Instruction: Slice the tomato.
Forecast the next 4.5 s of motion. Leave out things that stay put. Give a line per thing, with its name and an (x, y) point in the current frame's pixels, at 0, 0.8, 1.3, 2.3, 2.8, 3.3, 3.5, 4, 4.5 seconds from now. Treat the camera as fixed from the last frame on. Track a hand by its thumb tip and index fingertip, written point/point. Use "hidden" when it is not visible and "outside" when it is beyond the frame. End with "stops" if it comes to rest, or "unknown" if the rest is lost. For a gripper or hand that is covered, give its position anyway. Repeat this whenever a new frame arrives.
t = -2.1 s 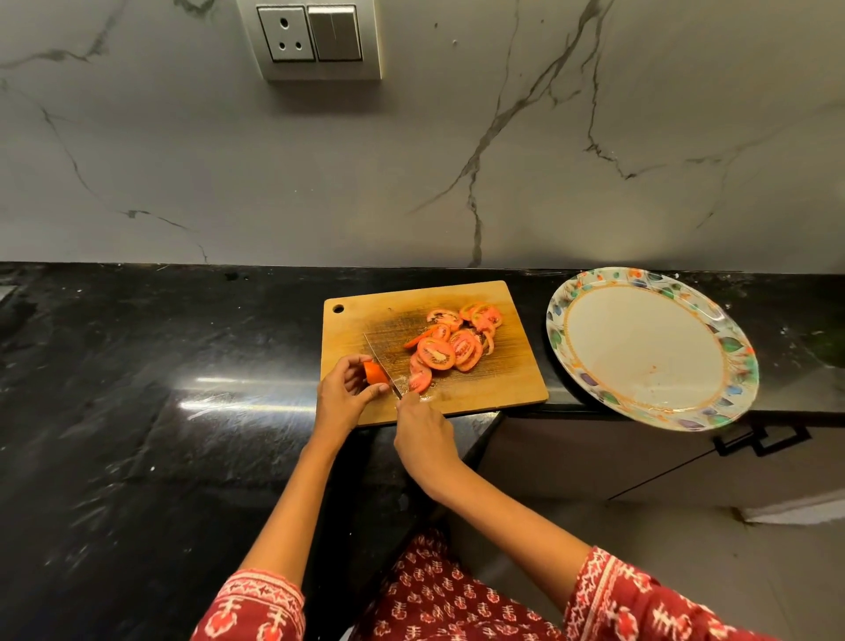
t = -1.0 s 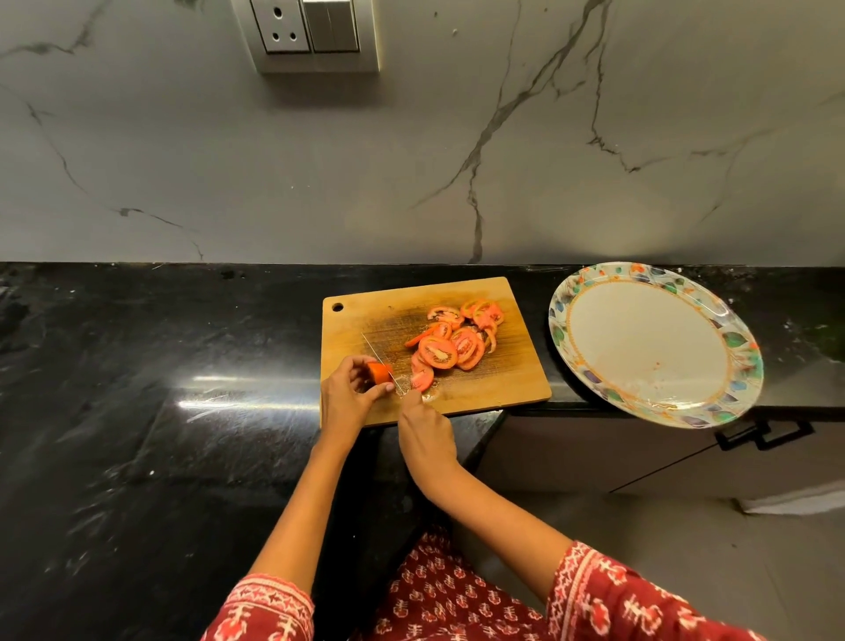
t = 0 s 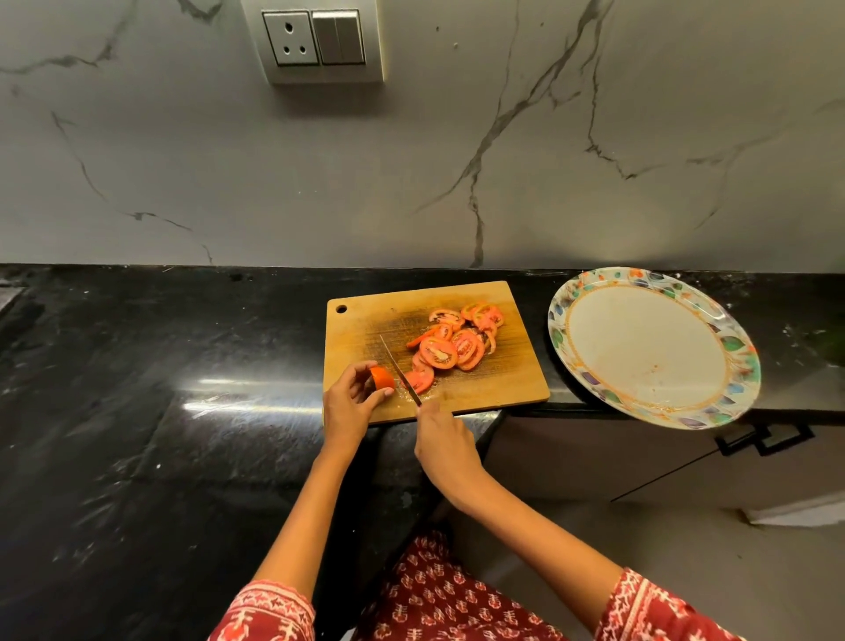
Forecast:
red-handled knife: (415, 395) (405, 392) (413, 399) (422, 414) (412, 397) (410, 399) (411, 400) (402, 385) (397, 379)
right hand: (426, 416)/(427, 407) (420, 408)/(416, 400) (423, 466)/(425, 446) (425, 462)/(437, 451) (420, 409)/(425, 410) (415, 412)/(420, 412) (417, 417)/(421, 413) (412, 407)/(411, 404) (410, 400)/(407, 390)

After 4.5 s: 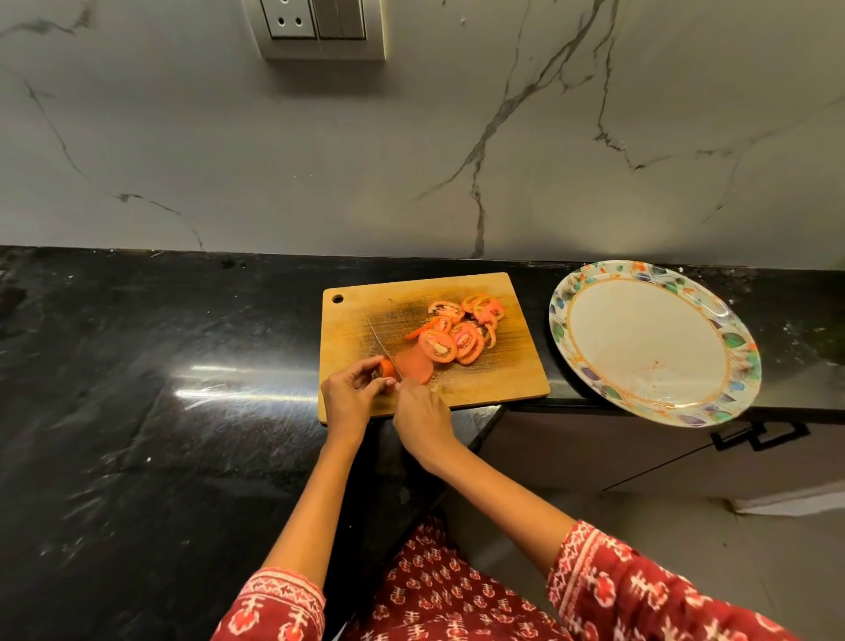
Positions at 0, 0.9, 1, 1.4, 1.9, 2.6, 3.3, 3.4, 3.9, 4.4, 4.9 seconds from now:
red-handled knife: (396, 373) (410, 402) (423, 414) (409, 394) (401, 378) (398, 367) (399, 378) (399, 379) (399, 384) (414, 405) (412, 406)
tomato chunk: (385, 367) (376, 367) (377, 370) (383, 372) (387, 370) (388, 369) (387, 368) (387, 368) (386, 366) (384, 364) (368, 370)
left hand: (385, 381)/(379, 358) (383, 377)/(374, 358) (385, 380)/(375, 359) (397, 393)/(382, 360) (396, 390)/(384, 358) (392, 387)/(380, 358) (389, 386)/(379, 357) (388, 386)/(377, 359) (387, 385)/(378, 358) (389, 382)/(379, 359) (377, 384)/(364, 367)
right hand: (409, 394)/(406, 384) (416, 431)/(425, 426) (422, 476)/(438, 464) (417, 404)/(422, 405) (406, 391)/(411, 396) (405, 381)/(412, 383) (405, 386)/(411, 391) (404, 387)/(410, 395) (411, 399)/(410, 394) (419, 431)/(430, 429) (428, 489)/(433, 466)

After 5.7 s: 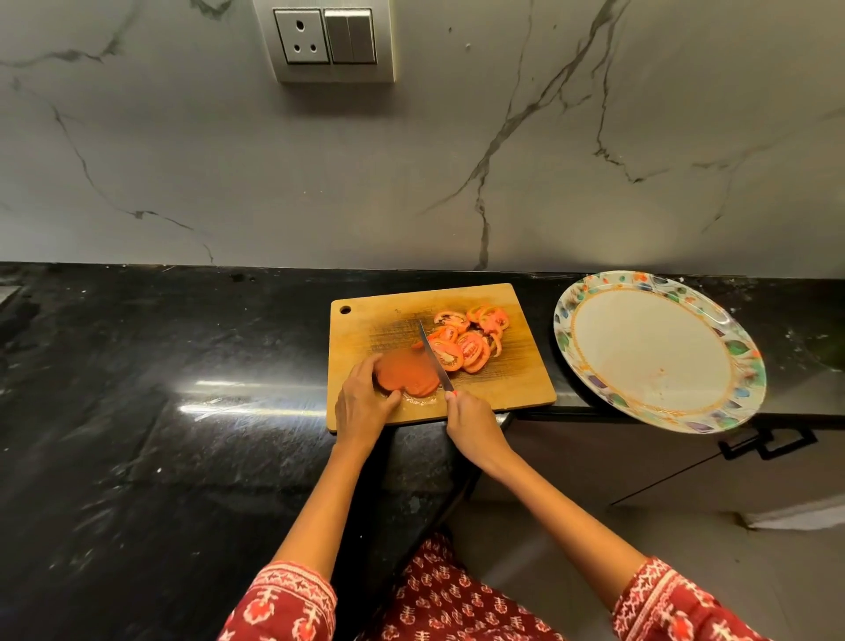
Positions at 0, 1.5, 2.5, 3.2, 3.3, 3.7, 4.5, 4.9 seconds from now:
red-handled knife: (442, 374) (442, 363) (412, 359) (412, 375) (412, 377) (412, 376) (406, 360) (400, 359)
tomato chunk: (384, 374) (399, 372) (395, 376) (392, 368) stops
left hand: (399, 392)/(381, 356) (400, 375)/(401, 362) (395, 403)/(394, 361) (403, 388)/(391, 353) (403, 388)/(391, 353) (407, 389)/(390, 354) (402, 382)/(383, 353) (398, 384)/(382, 352)
right hand: (447, 390)/(445, 411) (434, 379)/(436, 392) (400, 399)/(398, 365) (418, 386)/(417, 399) (418, 386)/(417, 400) (421, 389)/(420, 391) (409, 373)/(409, 387) (406, 377)/(405, 391)

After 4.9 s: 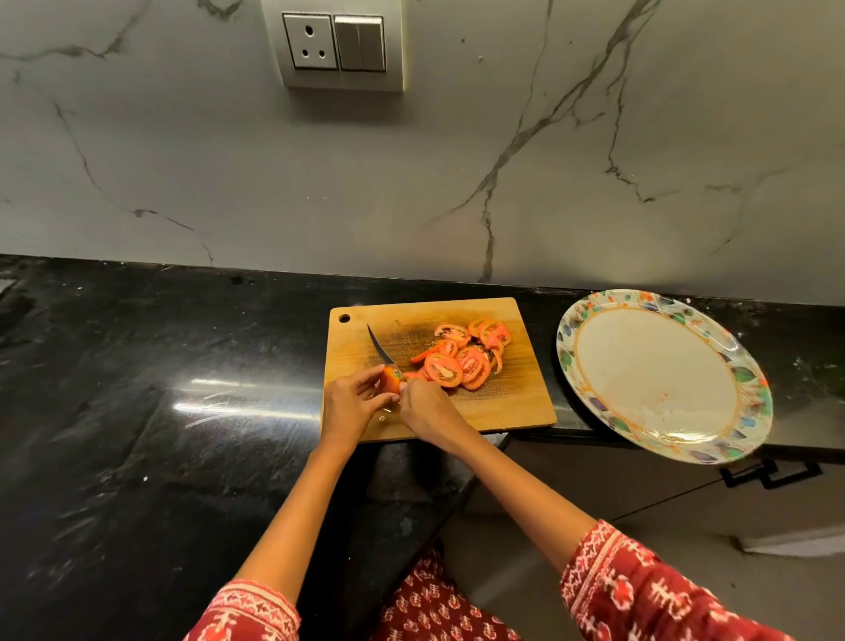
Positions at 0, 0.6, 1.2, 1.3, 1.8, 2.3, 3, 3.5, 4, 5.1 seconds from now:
red-handled knife: (397, 374) (391, 378) (398, 394) (395, 391) (392, 398) (409, 392) (419, 394) (427, 417) (436, 395) (417, 432)
tomato chunk: (391, 379) (385, 378) (385, 381) (383, 381) (390, 384) (362, 379) (377, 371) (377, 371) (381, 374) (376, 403)
left hand: (394, 399)/(379, 365) (386, 388)/(372, 364) (385, 390)/(371, 369) (387, 390)/(372, 368) (389, 397)/(379, 371) (362, 385)/(345, 363) (360, 396)/(344, 372) (340, 391)/(339, 371) (369, 396)/(381, 352) (379, 422)/(373, 383)
right hand: (403, 393)/(401, 407) (395, 395)/(395, 402) (408, 414)/(406, 416) (407, 413)/(403, 414) (409, 419)/(404, 417) (418, 408)/(416, 415) (424, 406)/(427, 409) (437, 422)/(443, 444) (443, 403)/(446, 419) (422, 445)/(419, 464)

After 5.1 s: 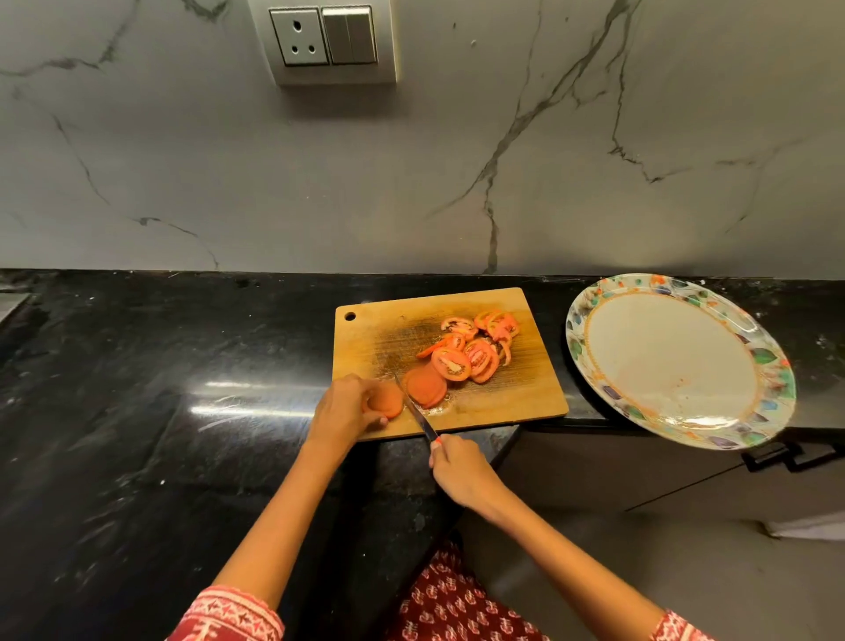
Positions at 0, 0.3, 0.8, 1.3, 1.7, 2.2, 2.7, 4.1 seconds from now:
red-handled knife: (426, 427) (427, 427) (439, 418) (442, 415) (448, 412) (430, 442) (425, 442) (421, 444)
left hand: (389, 419)/(381, 379) (395, 422)/(384, 374) (403, 419)/(386, 370) (387, 431)/(401, 385) (399, 424)/(381, 387) stops
right hand: (433, 440)/(431, 459) (434, 439)/(433, 462) (444, 430)/(439, 454) (448, 431)/(443, 454) (453, 428)/(449, 450) (436, 459)/(427, 479) (426, 455)/(418, 477) (420, 453)/(413, 475)

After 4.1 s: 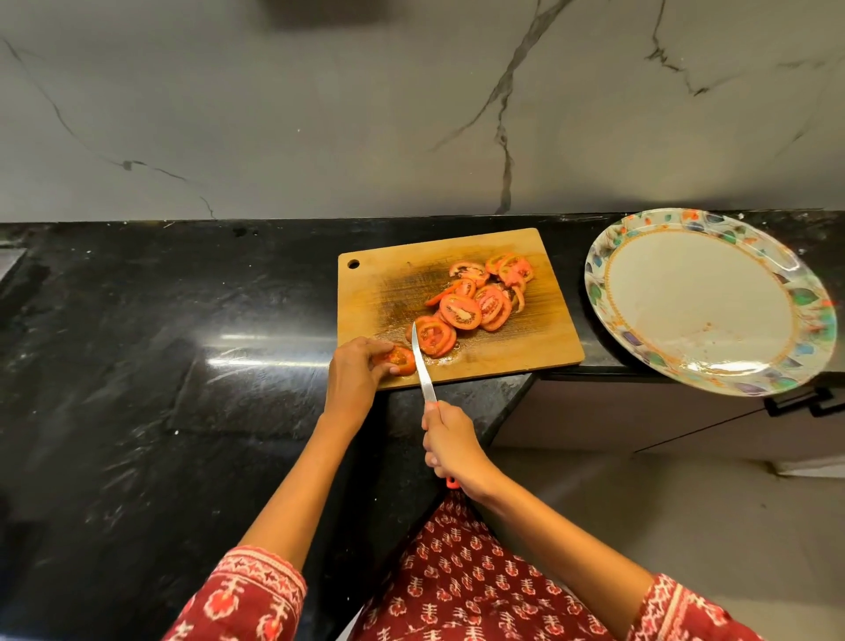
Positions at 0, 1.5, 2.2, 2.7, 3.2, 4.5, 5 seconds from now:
red-handled knife: (429, 394) (412, 381) (404, 370) (405, 390) (401, 386) (390, 401) (389, 400)
left hand: (392, 364)/(386, 342) (377, 369)/(374, 346) (382, 373)/(376, 351) (381, 367)/(377, 351) (379, 363)/(377, 349) (379, 355)/(377, 351) (376, 351)/(373, 347)
right hand: (428, 402)/(422, 425) (412, 389)/(404, 405) (403, 379)/(394, 391) (402, 398)/(396, 417) (398, 392)/(393, 412) (385, 406)/(378, 431) (382, 408)/(373, 434)

